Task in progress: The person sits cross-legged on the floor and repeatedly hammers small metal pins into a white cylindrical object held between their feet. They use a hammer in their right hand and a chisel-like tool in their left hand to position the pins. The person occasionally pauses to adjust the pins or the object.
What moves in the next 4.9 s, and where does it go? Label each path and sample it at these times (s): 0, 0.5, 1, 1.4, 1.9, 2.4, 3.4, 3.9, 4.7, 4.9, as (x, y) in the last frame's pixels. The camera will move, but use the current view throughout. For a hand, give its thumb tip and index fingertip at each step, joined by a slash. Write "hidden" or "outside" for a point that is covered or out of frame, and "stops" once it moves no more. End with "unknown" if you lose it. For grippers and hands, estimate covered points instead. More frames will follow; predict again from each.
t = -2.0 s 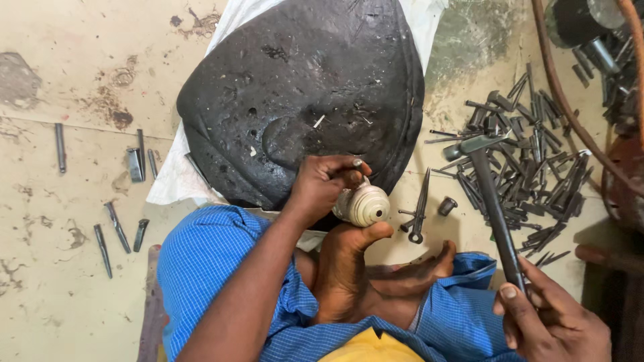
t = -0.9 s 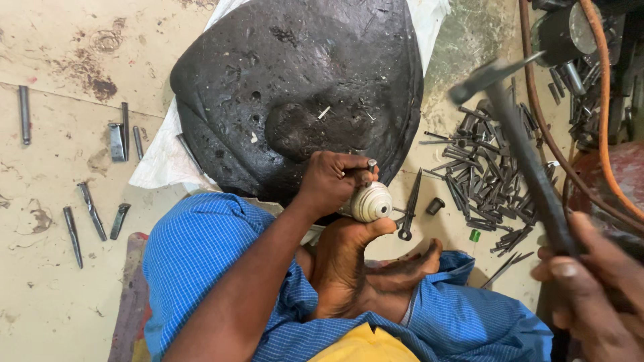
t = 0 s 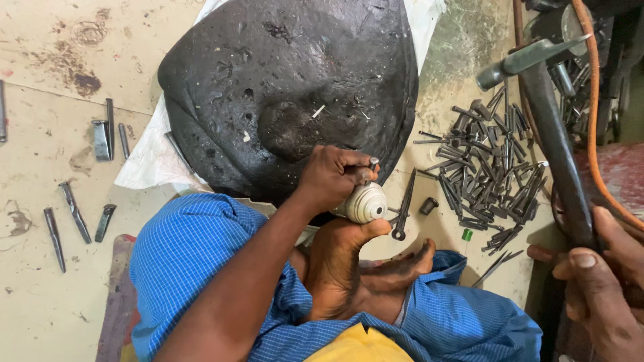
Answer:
dark-handled hammer: (556, 151) (523, 169) (493, 186) (472, 198) (507, 173) (460, 207) (537, 262) (498, 256) (477, 257) (465, 260)
small metal punch: (372, 166) (374, 166) (377, 165) (378, 165) (382, 165) (388, 165) (409, 175) (347, 130) (367, 178) (370, 181)
white ridged cylindrical ornament: (363, 202) (363, 202) (363, 202) (363, 202) (363, 202) (363, 202) (372, 213) (366, 190) (365, 213) (372, 210)
left hand: (370, 173)/(375, 166) (369, 175)/(374, 168) (372, 173)/(378, 163) (373, 171)/(379, 162) (375, 173)/(380, 161) (383, 171)/(387, 163) (415, 173)/(409, 165) (357, 130)/(361, 127) (374, 174)/(369, 180) (378, 178)/(373, 176)
right hand: (586, 256)/(603, 215) (534, 252)/(544, 216) (576, 248)/(580, 219) (507, 261)/(508, 227) (525, 257)/(536, 227) (492, 272)/(497, 240) (534, 338)/(540, 318) (500, 328)/(506, 309) (481, 334)/(487, 312) (472, 334)/(481, 309)

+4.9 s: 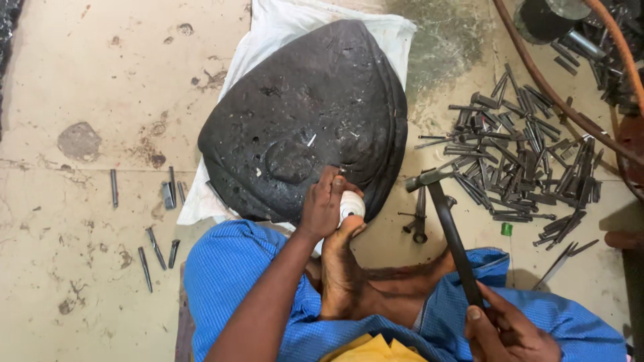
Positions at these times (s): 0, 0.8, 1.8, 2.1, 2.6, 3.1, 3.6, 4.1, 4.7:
dark-handled hammer: (453, 239) (439, 209) (434, 183) (475, 149) (516, 129) (476, 172) (482, 166) (487, 160) (437, 187)
small metal punch: (338, 181) (337, 166) (345, 171) (345, 170) (346, 170) (349, 171) (352, 171) stops
left hand: (340, 176)/(344, 178) (339, 174)/(342, 166) (344, 175)/(349, 172) (345, 174)/(350, 171) (344, 174)/(349, 170) (346, 173)/(349, 170) (345, 174)/(351, 171) (349, 172)/(354, 169) (350, 172)/(355, 166)
right hand: (472, 312)/(479, 286) (469, 263)/(474, 244) (472, 234)/(472, 201) (507, 218)/(507, 183) (486, 238)/(493, 208) (509, 235)/(513, 202) (473, 247)/(471, 215) (520, 233)/(523, 201) (463, 231)/(467, 204)

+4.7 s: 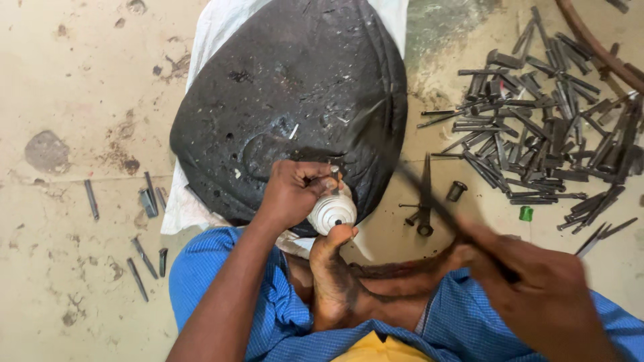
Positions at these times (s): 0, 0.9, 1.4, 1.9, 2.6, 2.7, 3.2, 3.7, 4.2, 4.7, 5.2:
dark-handled hammer: (433, 201) (426, 217) (433, 212) (502, 175) (488, 191) (422, 222) (461, 199) (424, 228) (424, 231) (447, 236) (420, 239)
small metal punch: (335, 175) (343, 177) (345, 176) (348, 175) (352, 175) (353, 175) (357, 176) (362, 177) (368, 181) (272, 191) (292, 190)
left hand: (330, 180)/(336, 173) (335, 181)/(340, 174) (340, 181)/(342, 173) (345, 184)/(346, 172) (348, 183)/(349, 170) (347, 184)/(350, 171) (352, 182)/(355, 170) (349, 185)/(359, 175) (358, 187)/(366, 182) (268, 193)/(273, 181) (294, 197)/(293, 182)
right hand: (464, 259)/(470, 224) (467, 278)/(463, 239) (465, 275)/(465, 237) (530, 267)/(538, 230) (504, 268)/(510, 235) (452, 285)/(454, 248) (483, 271)/(492, 239) (452, 296)/(455, 263) (452, 305)/(455, 270) (452, 293)/(456, 271) (441, 316)/(451, 276)

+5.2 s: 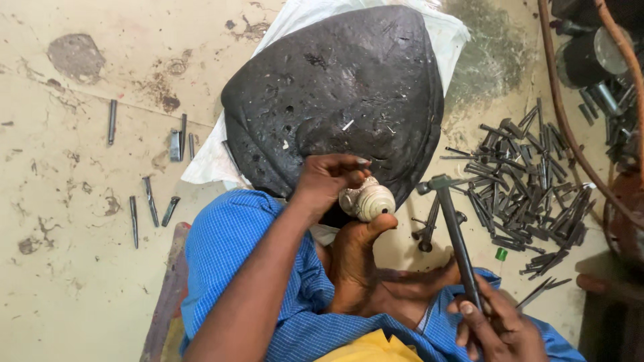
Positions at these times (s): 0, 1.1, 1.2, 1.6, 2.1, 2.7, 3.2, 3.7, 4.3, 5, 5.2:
dark-handled hammer: (457, 241) (446, 197) (429, 197) (460, 181) (504, 159) (424, 191) (569, 120) (554, 147) (540, 174) (451, 191) (522, 149)
right hand: (468, 307)/(476, 278) (477, 267)/(484, 230) (464, 263)/(464, 217) (480, 255)/(469, 213) (527, 246)/(544, 212) (464, 254)/(460, 221) (547, 230)/(559, 209) (470, 257)/(470, 228) (559, 256)/(581, 225) (492, 250)/(495, 214) (540, 233)/(564, 204)

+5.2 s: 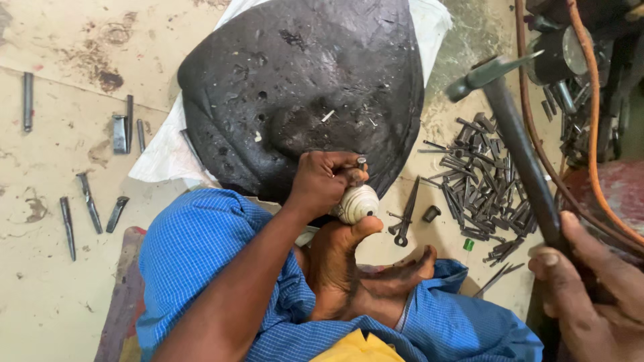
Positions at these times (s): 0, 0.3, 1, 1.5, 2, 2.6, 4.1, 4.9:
dark-handled hammer: (526, 161) (643, 216) (461, 212) (515, 196) (477, 204) (486, 213) (458, 263) (475, 232)
small metal punch: (361, 165) (364, 168) (369, 167) (378, 169) (385, 169) (391, 169) (402, 160) (372, 175)
left hand: (361, 175)/(363, 167) (365, 174)/(367, 167) (371, 176)/(371, 165) (377, 174)/(379, 165) (381, 174)/(383, 166) (388, 173)/(386, 167) (404, 162)/(403, 162) (374, 182)/(379, 174)
right hand: (542, 252)/(566, 221) (571, 259)/(592, 227) (491, 265)/(494, 235) (532, 250)/(549, 219) (504, 255)/(511, 229) (505, 258)/(515, 234) (465, 329)/(477, 304) (484, 295)/(487, 270)

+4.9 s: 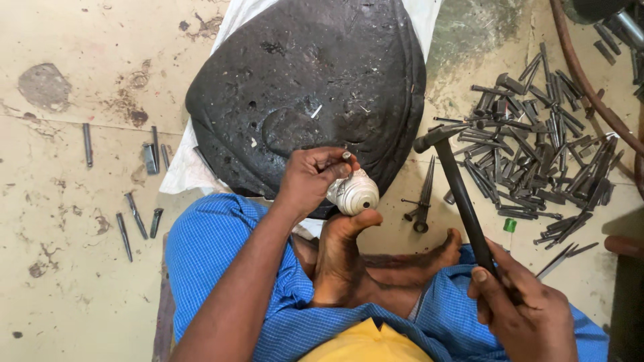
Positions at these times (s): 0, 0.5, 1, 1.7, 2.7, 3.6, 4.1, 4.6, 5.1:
dark-handled hammer: (465, 206) (464, 212) (460, 205) (510, 160) (613, 138) (489, 180) (452, 202) (478, 206) (459, 202)
small metal punch: (346, 161) (358, 161) (359, 162) (357, 162) (363, 161) (371, 159) (375, 159) (333, 160) (341, 163)
left hand: (348, 167)/(354, 159) (356, 165)/(362, 163) (358, 164)/(363, 160) (355, 166)/(362, 161) (360, 163)/(367, 155) (366, 163)/(372, 153) (370, 164)/(375, 156) (334, 166)/(337, 158) (343, 169)/(343, 157)
right hand: (476, 273)/(484, 246) (488, 282)/(492, 243) (487, 273)/(489, 224) (545, 258)/(537, 225) (583, 246)/(582, 222) (505, 240)/(512, 208) (488, 257)/(490, 226) (499, 278)/(509, 239) (489, 285)/(499, 241)

